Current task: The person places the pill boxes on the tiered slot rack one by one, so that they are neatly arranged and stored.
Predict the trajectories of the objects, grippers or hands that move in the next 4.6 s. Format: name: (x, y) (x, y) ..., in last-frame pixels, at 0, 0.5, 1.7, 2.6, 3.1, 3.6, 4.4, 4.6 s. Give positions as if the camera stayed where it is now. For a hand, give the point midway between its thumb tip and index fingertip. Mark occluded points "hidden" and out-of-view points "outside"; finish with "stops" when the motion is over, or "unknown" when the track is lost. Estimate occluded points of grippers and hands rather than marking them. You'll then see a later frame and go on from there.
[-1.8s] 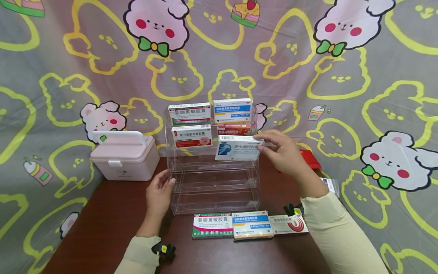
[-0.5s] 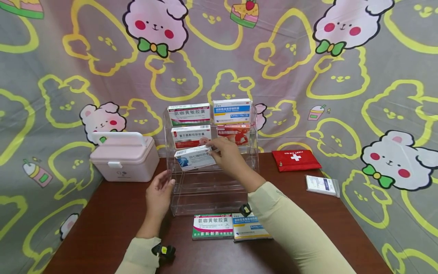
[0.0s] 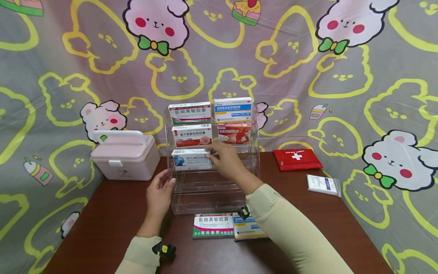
white pill box with red swirl: hidden hidden (295, 216) (275, 168) (234, 146) (234, 156) stops
right hand: (205, 153) (221, 163) (300, 218) (289, 170) (246, 144) (242, 150) (241, 156) (244, 161)

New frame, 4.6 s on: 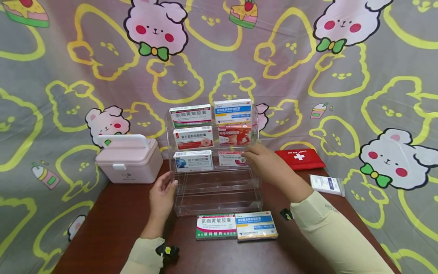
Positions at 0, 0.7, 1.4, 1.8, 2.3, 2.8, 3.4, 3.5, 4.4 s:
white, blue and yellow pill box: (257, 226) (257, 226) (261, 225) (266, 223) (246, 191) (217, 168) (199, 175) (198, 177) (196, 180)
right hand: (244, 161) (273, 219) (274, 225) (279, 216) (263, 188) (232, 168) (212, 172) (210, 174) (209, 175)

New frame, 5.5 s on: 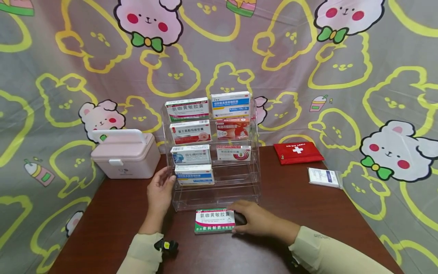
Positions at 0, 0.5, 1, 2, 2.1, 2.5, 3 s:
white, pink and green pill box: (215, 221) (221, 223) (224, 220) (239, 158) (239, 157) (234, 161) (234, 168)
right hand: (229, 221) (231, 221) (236, 219) (256, 161) (255, 159) (250, 162) (248, 168)

